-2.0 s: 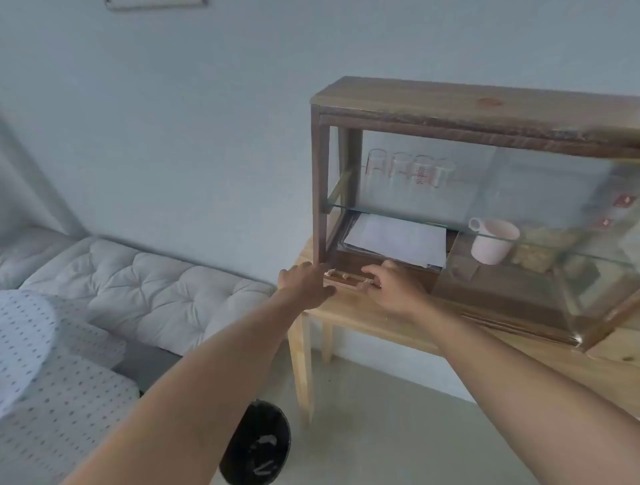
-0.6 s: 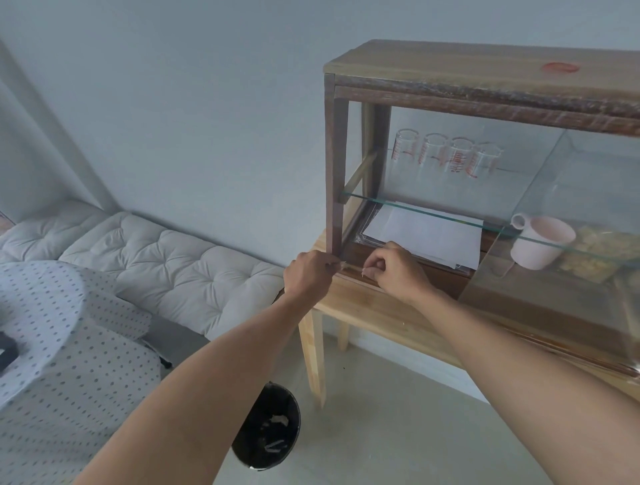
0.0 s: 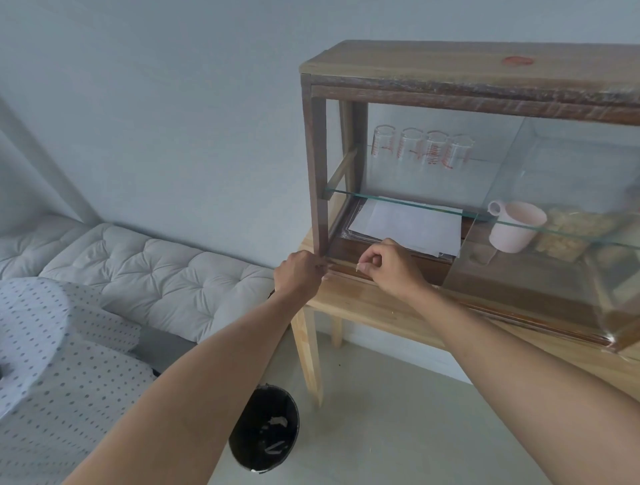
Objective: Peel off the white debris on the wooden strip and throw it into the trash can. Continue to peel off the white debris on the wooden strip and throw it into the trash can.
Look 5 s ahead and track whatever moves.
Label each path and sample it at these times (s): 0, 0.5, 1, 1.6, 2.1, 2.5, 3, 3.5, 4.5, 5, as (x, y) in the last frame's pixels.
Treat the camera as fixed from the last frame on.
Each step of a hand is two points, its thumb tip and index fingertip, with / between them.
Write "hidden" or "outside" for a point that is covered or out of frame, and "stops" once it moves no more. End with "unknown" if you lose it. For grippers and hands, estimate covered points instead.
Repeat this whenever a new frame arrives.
white debris scrap: (326, 275) (307, 286) (288, 298) (213, 366) (229, 406) hidden hidden hidden hidden hidden
white debris scrap: (358, 270) (346, 275) (311, 297) (245, 361) (252, 400) hidden hidden hidden hidden hidden
left hand: (321, 264)/(326, 265) (331, 280)/(328, 285) (286, 294)/(290, 296) (209, 370)/(212, 371) (226, 407)/(227, 410) (220, 408)/(219, 401) (209, 326)/(205, 311) (275, 275)/(271, 259) (377, 274)/(376, 265) (367, 271)/(367, 268)
right hand: (359, 266)/(361, 268) (348, 273)/(350, 273) (314, 301)/(316, 300) (249, 362)/(252, 361) (255, 401)/(257, 400) (258, 393)/(260, 387) (255, 325)/(260, 315) (319, 283)/(323, 274) (389, 277)/(393, 272) (393, 275)/(392, 281)

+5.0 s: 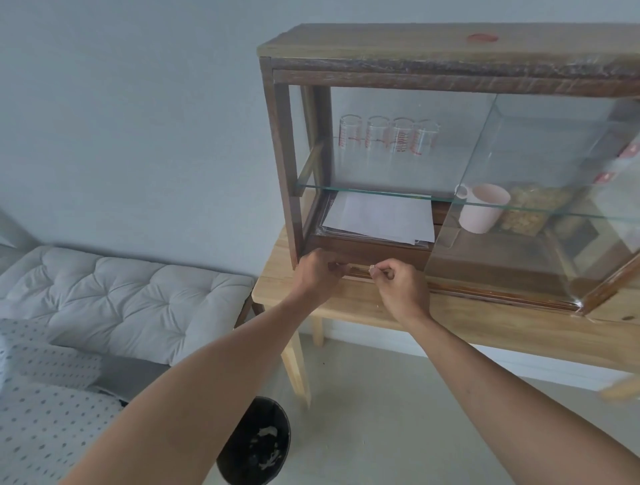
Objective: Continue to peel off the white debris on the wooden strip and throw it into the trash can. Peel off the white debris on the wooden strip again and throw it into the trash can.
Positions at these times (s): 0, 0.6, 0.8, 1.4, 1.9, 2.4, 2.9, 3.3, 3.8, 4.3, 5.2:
white debris scrap: (345, 266) (281, 290) (248, 309) (200, 389) (209, 425) hidden hidden hidden hidden hidden hidden
white debris scrap: (372, 268) (329, 285) (285, 309) (226, 380) (231, 406) hidden hidden hidden hidden hidden hidden
left hand: (347, 266)/(347, 263) (287, 287)/(288, 287) (254, 308)/(255, 306) (200, 391)/(202, 389) (205, 423)/(206, 416) (199, 413)/(200, 405) (200, 352)/(196, 338) (264, 293)/(260, 280) (358, 278)/(353, 264) (399, 274)/(397, 264) (382, 272)/(383, 275)
right hand: (374, 268)/(373, 274) (330, 288)/(332, 295) (287, 308)/(291, 316) (227, 379)/(233, 384) (230, 407)/(233, 407) (232, 400)/(235, 395) (246, 341)/(250, 335) (305, 296)/(309, 292) (397, 284)/(397, 278) (413, 279)/(414, 263) (411, 277)/(411, 279)

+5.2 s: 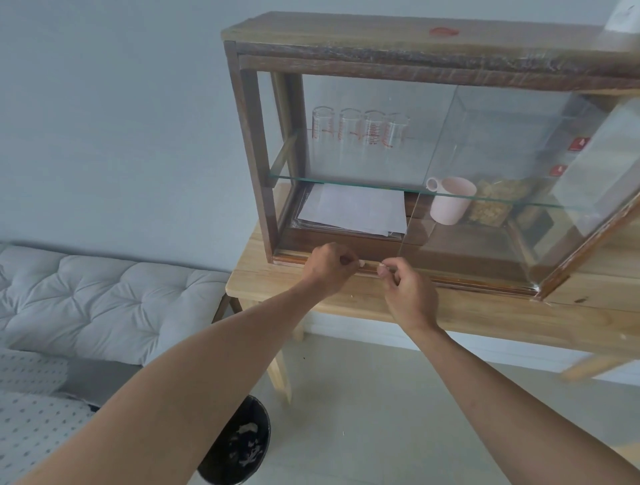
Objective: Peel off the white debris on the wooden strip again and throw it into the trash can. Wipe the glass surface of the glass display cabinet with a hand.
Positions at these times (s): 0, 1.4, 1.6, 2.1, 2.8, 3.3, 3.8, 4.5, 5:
white debris scrap: (361, 263) (159, 403) (171, 429) hidden hidden hidden hidden hidden hidden
white debris scrap: (381, 266) (190, 395) (193, 404) hidden hidden hidden hidden hidden hidden
sliding glass cabinet door: (505, 192) (505, 192) (505, 192) (505, 192) (505, 192) (505, 192) (515, 202) (472, 202) (391, 193)
left hand: (356, 263)/(356, 266) (154, 407)/(155, 411) (163, 417)/(167, 419) (167, 403)/(168, 399) (175, 299)/(173, 288) (262, 256)/(257, 236) (284, 249)/(245, 189) (290, 251)/(249, 182) (288, 258)/(248, 182)
right hand: (383, 267)/(383, 269) (189, 393)/(193, 392) (191, 402)/(195, 400) (208, 399)/(214, 387) (243, 293)/(252, 280) (350, 263)/(359, 251) (444, 226)/(461, 179) (419, 216)/(446, 150) (341, 210)/(342, 141)

